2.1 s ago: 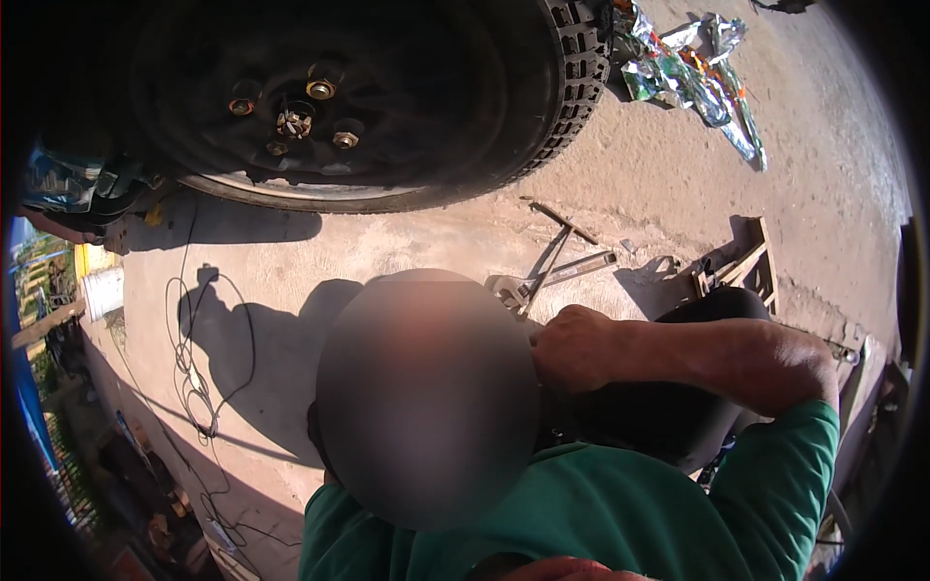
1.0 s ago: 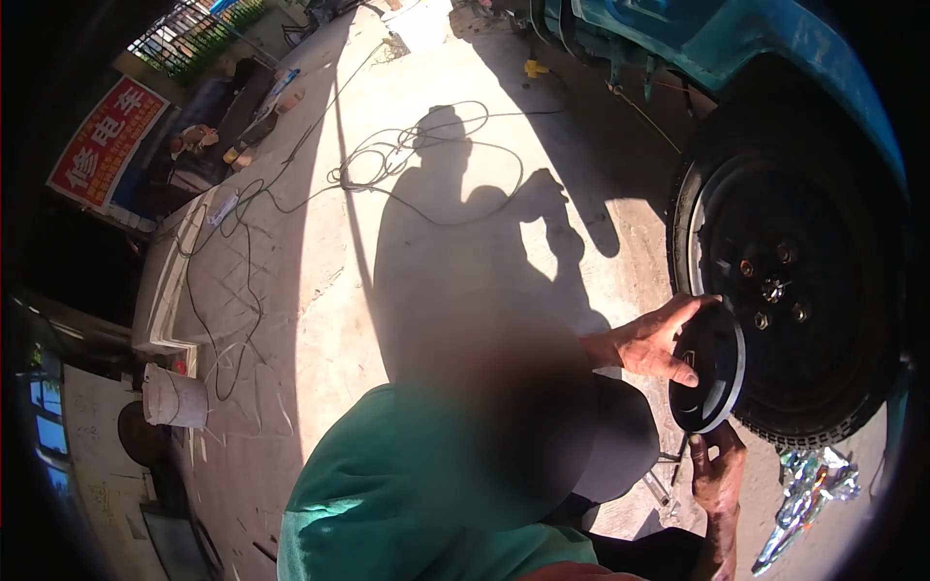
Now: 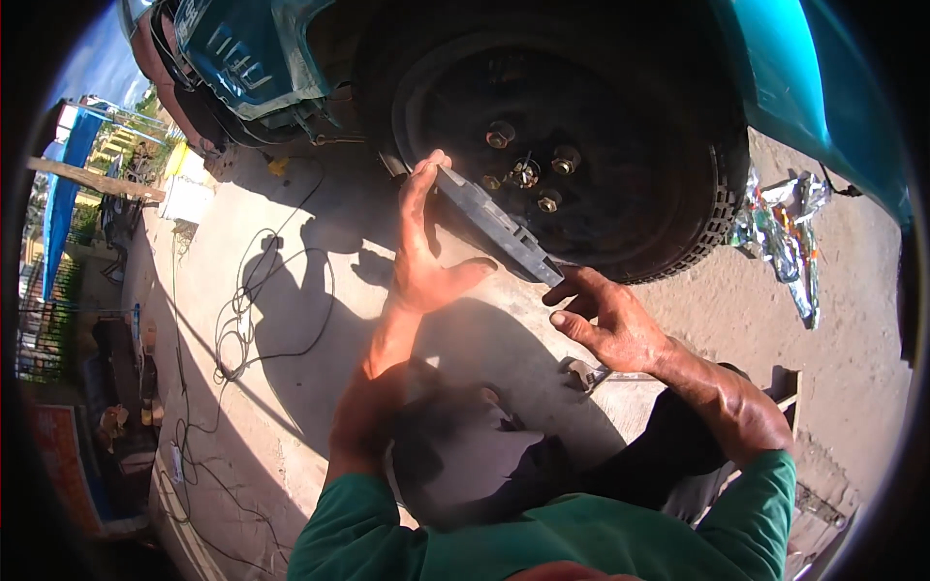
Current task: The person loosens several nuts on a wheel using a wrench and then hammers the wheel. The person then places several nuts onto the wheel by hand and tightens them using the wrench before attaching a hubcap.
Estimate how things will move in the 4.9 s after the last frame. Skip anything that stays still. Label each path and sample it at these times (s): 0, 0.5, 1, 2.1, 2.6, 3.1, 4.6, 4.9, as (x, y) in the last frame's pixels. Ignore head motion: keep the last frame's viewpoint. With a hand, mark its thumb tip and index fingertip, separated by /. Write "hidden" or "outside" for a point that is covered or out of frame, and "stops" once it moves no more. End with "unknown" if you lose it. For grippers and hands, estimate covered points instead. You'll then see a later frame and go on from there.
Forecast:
round dark gray hubcap: (494, 227) (482, 215) (494, 192) (533, 181) (533, 179) (525, 185) stops
left hand: (497, 269)/(428, 163) (463, 241)/(419, 148) (482, 191)/(423, 137) (593, 205)/(500, 141) (579, 210)/(512, 139) (520, 244)/(414, 146) (518, 220)/(482, 176) (449, 361)/(434, 345)
right hand: (556, 320)/(561, 284) (547, 321)/(545, 287) (549, 278)/(551, 256) (695, 229)/(721, 186) (714, 222)/(721, 200) (702, 215)/(715, 203) (704, 206)/(721, 175) (702, 213)/(717, 186)

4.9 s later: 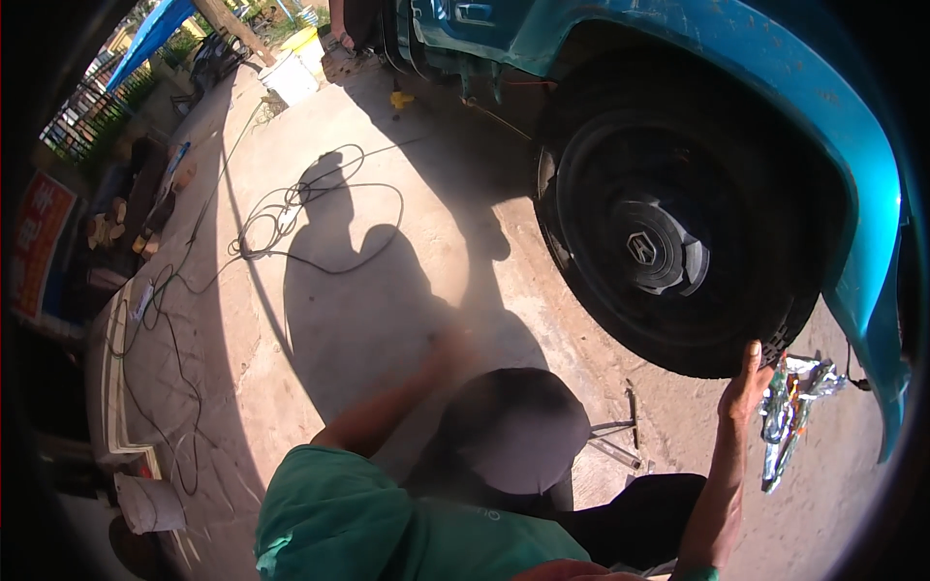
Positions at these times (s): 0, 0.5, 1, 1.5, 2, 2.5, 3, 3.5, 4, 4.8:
left hand: (472, 352)/(466, 332) (465, 376)/(464, 355) (467, 373)/(465, 354) (467, 371)/(466, 353) (467, 370)/(465, 353) (466, 370)/(464, 354) (462, 366)/(460, 350) (492, 321)/(485, 303) (618, 216)/(614, 176) (477, 270)/(474, 254)
right hand: (753, 346)/(770, 332) (768, 353)/(766, 340) (764, 362)/(764, 351) (771, 362)/(765, 346) (770, 361)/(765, 349) (771, 358)/(766, 345) (771, 358)/(762, 345) (740, 337)/(767, 322) (730, 329)/(759, 311) (735, 333)/(754, 305)

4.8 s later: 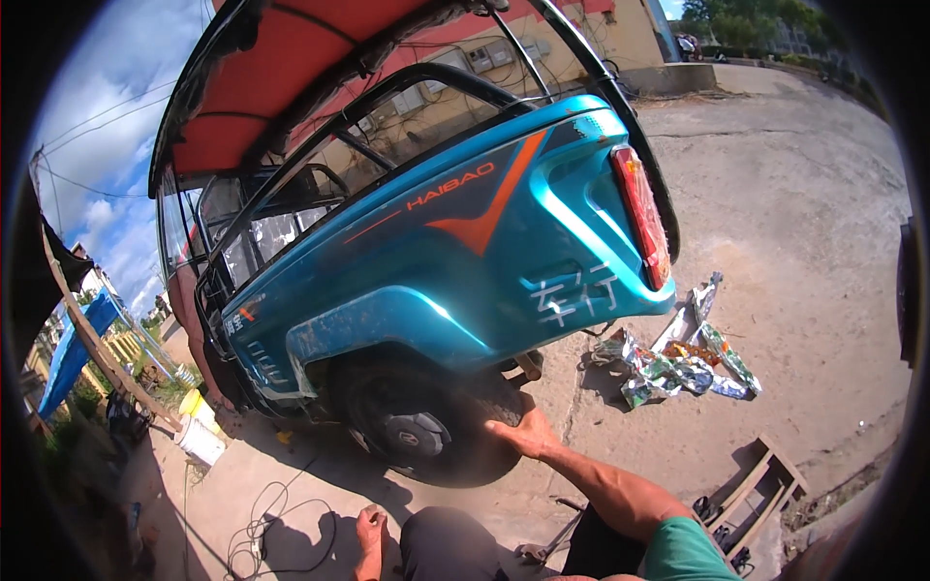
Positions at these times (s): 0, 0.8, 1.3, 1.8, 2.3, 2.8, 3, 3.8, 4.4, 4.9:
left hand: (382, 515)/(374, 507) (407, 244)/(381, 213) (410, 253)/(385, 216) stops

